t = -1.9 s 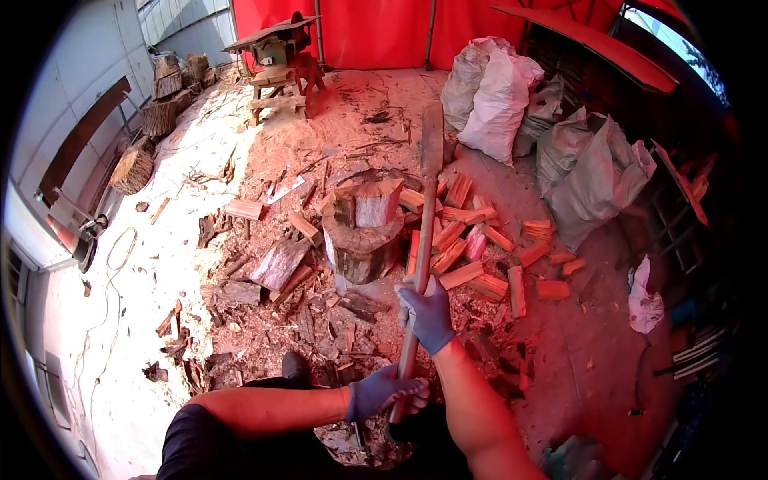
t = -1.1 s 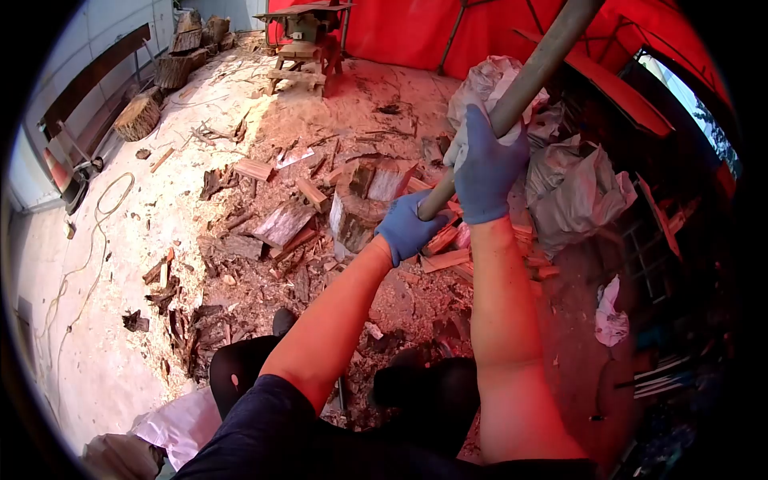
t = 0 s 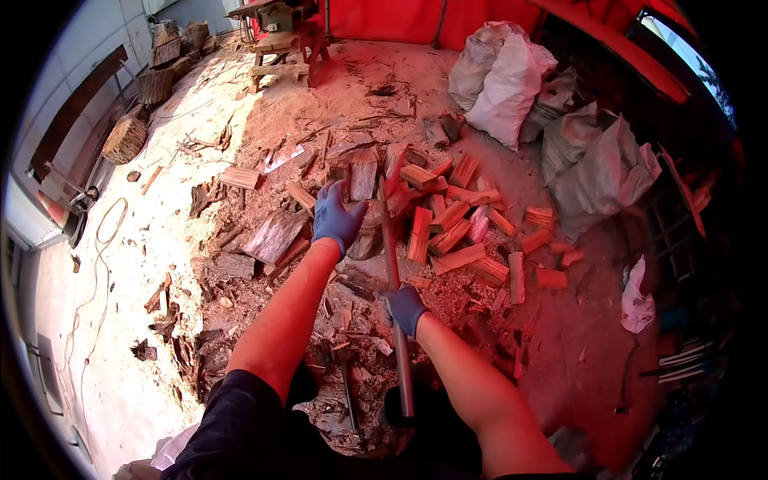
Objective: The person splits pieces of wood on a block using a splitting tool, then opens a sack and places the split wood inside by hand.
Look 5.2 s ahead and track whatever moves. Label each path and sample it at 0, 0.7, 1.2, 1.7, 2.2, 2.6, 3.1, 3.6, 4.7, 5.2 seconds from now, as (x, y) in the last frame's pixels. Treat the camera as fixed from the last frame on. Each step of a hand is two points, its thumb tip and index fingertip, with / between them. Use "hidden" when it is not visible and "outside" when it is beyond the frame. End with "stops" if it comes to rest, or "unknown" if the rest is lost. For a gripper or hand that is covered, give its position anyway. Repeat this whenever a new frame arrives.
long-handled splitting tool: (391, 264) (439, 237) (453, 231) (430, 228) (465, 171) (365, 272) (373, 289) (395, 310) (394, 330) (404, 313)
pale wedge of wood: (362, 175) (313, 175) (378, 180) (369, 181) (369, 181) (369, 181) hidden hidden hidden hidden
left hand: (363, 206)/(342, 185) (305, 175)/(299, 164) (374, 173)/(369, 155) (366, 189)/(346, 171) (431, 381)/(425, 374) (392, 389)/(389, 394) (397, 402)/(388, 405) (340, 440)/(328, 412) outside/(201, 460) (224, 333)/(222, 327)
right hand: (376, 289)/(384, 294) (421, 266)/(426, 270) (437, 263)/(439, 264) (415, 273)/(416, 275) (399, 285)/(409, 282) (356, 310)/(361, 309) (360, 318)/(366, 323) (355, 304)/(356, 307) (383, 315)/(379, 322) (407, 321)/(406, 336)

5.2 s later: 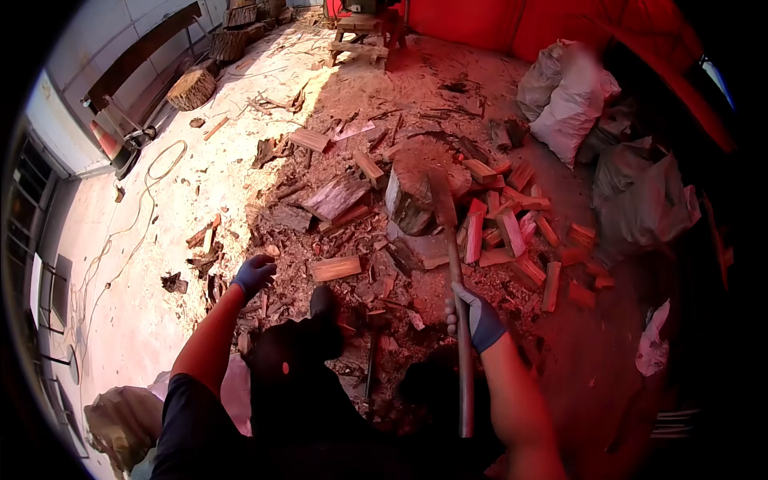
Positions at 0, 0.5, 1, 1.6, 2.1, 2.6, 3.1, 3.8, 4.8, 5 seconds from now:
long-handled splitting tool: (456, 276) (447, 221) (450, 192) (505, 209) (509, 218) (516, 220) (481, 212) (607, 6) (465, 168) (580, 50)
bark-covered wood chunk: (335, 197) (335, 197) (343, 173) (450, 151) (452, 152) (444, 154) stops
left hand: (273, 270)/(272, 265) (330, 210)/(320, 220) (329, 175)/(324, 176) (450, 138)/(457, 122) (455, 143)/(452, 118) (458, 238)/(461, 228) (452, 358)/(435, 352) (508, 196)/(505, 192) (449, 330)/(444, 325) (503, 214)/(501, 205)
right hand: (457, 284)/(452, 299) (451, 272)/(451, 281) (458, 236)/(451, 239) (496, 238)/(491, 238) (499, 246)/(496, 247) (503, 239)/(499, 240) (455, 240)/(457, 248) outside/(562, 17) (438, 209)/(445, 216) (528, 46)/(527, 63)

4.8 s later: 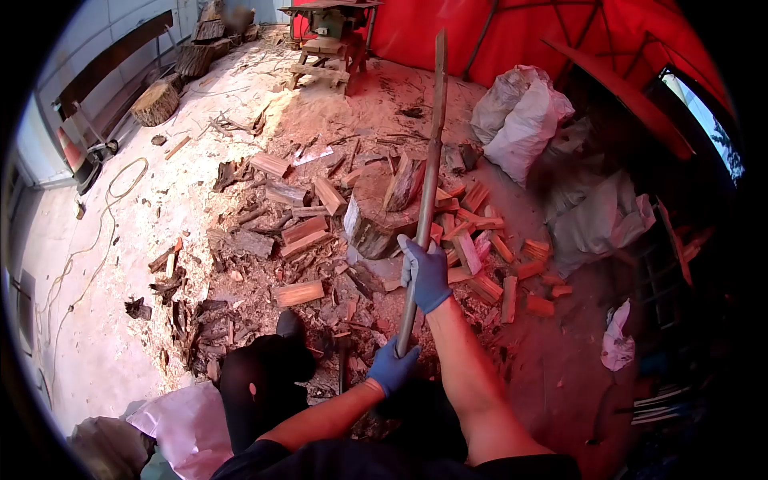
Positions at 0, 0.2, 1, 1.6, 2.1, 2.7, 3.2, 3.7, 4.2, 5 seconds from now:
long-handled splitting tool: (428, 198) (543, 97) (395, 257) (428, 241) (421, 232) (423, 229) (445, 223) (456, 210) (519, 64) (388, 251)
bark-covered wood chunk: (404, 182) (404, 182) (404, 182) (350, 176) (355, 161) (356, 141) (400, 171) (391, 173) (391, 173) hidden
left hand: (419, 346)/(414, 342) (466, 240)/(464, 232) (421, 364)/(420, 368) (343, 194)/(318, 191) (346, 184)/(329, 173) (347, 141)/(336, 129) (396, 167)/(403, 148) (392, 194)/(384, 173) (469, 243)/(459, 246) (396, 362)/(385, 355)
right hand: (406, 237)/(412, 243) (500, 99)/(496, 112) (383, 289)/(392, 293) (424, 287)/(432, 290) (420, 291)/(428, 295) (420, 280)/(424, 287) (437, 268)/(438, 275) (438, 256)/(439, 259) (471, 89)/(475, 94) (376, 273)/(379, 284)

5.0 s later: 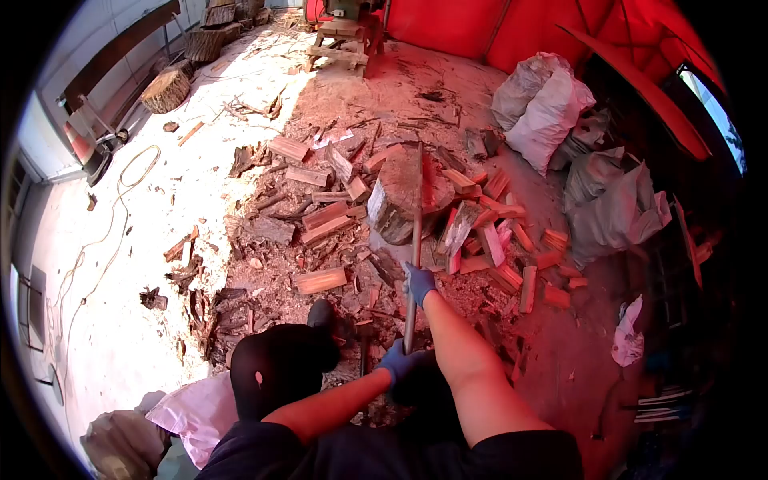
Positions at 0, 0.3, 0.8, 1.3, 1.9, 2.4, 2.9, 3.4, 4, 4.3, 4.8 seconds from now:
long-handled splitting tool: (416, 240) (420, 250) (449, 273) (424, 283) (453, 255) (454, 158) (423, 211) (421, 220) stops
left hand: (422, 353)/(410, 345) (421, 383)/(417, 349) (192, 410)/(185, 388) (421, 466)/(424, 442) (464, 394)/(455, 394) (448, 269)/(460, 278) (435, 273)/(431, 275) (501, 383)/(502, 327) unknown
right hand: (402, 262)/(405, 273) (400, 292)/(403, 300) (451, 296)/(447, 306) (414, 325)/(411, 331) (436, 327)/(436, 320) (495, 270)/(485, 257) (496, 267)/(483, 262) (483, 283)/(477, 282) (481, 321)/(473, 318) (482, 312)/(472, 306) (480, 304)/(475, 302)

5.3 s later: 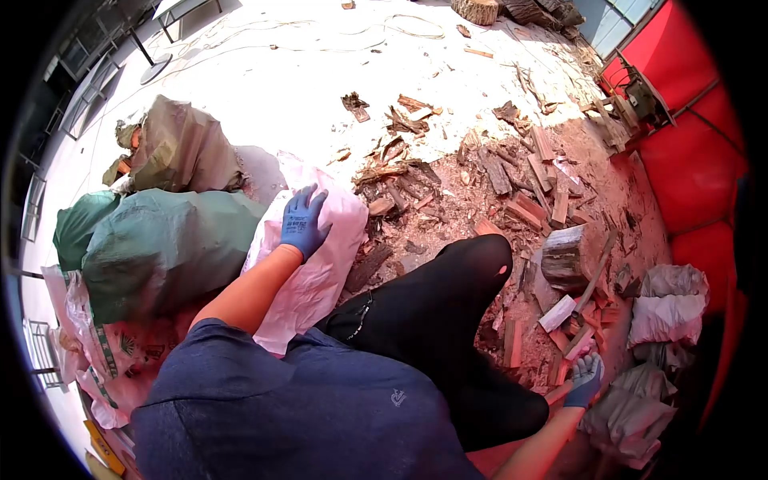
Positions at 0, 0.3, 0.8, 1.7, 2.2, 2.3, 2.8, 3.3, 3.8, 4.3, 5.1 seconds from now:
white printed sack: (310, 258) (309, 258) (298, 180) (680, 277) (667, 384) (657, 317) (448, 149) (330, 259) (350, 333) stops
green woven sack: hidden hidden hidden hidden hidden hidden (691, 349) (601, 436) (621, 409) (621, 330) (560, 231)
left hand: (327, 226)/(322, 194) (288, 247)/(278, 233) (289, 111)/(292, 108) outside (599, 62)/(601, 28) (512, 42)/(512, 8) (350, 62)/(338, 53) (283, 285)/(290, 280) (351, 274)/(343, 268) (574, 320)/(590, 284) (498, 117)/(468, 92)
right hand: (598, 360)/(595, 353) (587, 369)/(584, 361) (584, 357)/(581, 348) (535, 254)/(537, 211) (561, 282)/(569, 238) (571, 275)/(581, 229) (667, 421)/(669, 413) (609, 444)/(611, 438) (624, 424)/(634, 414) (645, 376)/(637, 359) (634, 279)/(626, 264)

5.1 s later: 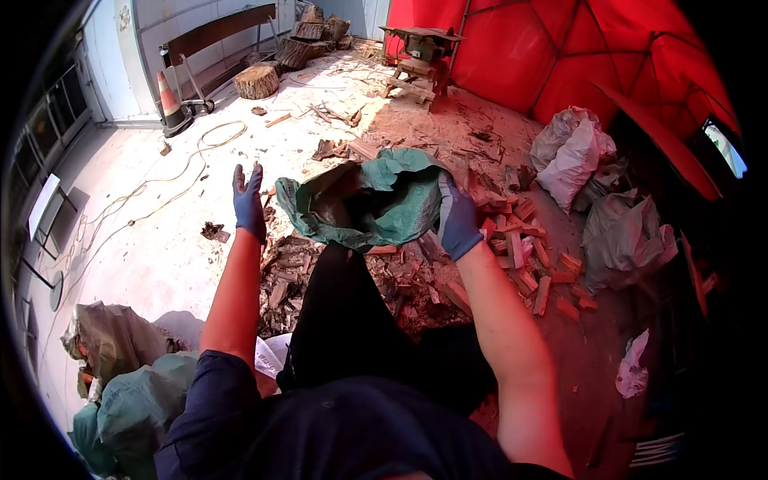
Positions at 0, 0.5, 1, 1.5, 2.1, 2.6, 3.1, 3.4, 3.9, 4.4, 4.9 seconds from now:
green woven sack: (360, 202) (289, 201) (224, 230) (267, 201) (312, 168) (328, 166) (323, 175) (321, 174) (315, 171) (326, 167) (306, 177)
split firewood piece: (383, 250) (383, 250) (383, 250) (383, 250) (373, 236) (382, 208) (384, 229) (384, 232) (356, 151) (333, 202) hidden
split firewood piece: (387, 200) (387, 200) (387, 200) (387, 200) (387, 200) (380, 210) (381, 232) (379, 233) (348, 144) hidden hidden
left hand: (269, 173)/(251, 172) (227, 211)/(231, 210) (166, 206)/(172, 210) (228, 171)/(234, 174) (290, 145)/(292, 154) (318, 157)/(318, 158) (312, 161)/(315, 166) (309, 156)/(313, 164) (313, 151)/(319, 157) (322, 156)/(323, 164) (301, 158)/(304, 165)
right hand: (443, 173)/(432, 172) (345, 158)/(337, 159) (297, 204)/(308, 190) (395, 216)/(401, 220) (381, 233)/(380, 223) (385, 209)/(386, 197) (391, 227)/(391, 216) (388, 229)/(388, 219) (347, 158)/(348, 150) (333, 198)/(320, 193) (345, 181)/(346, 176)

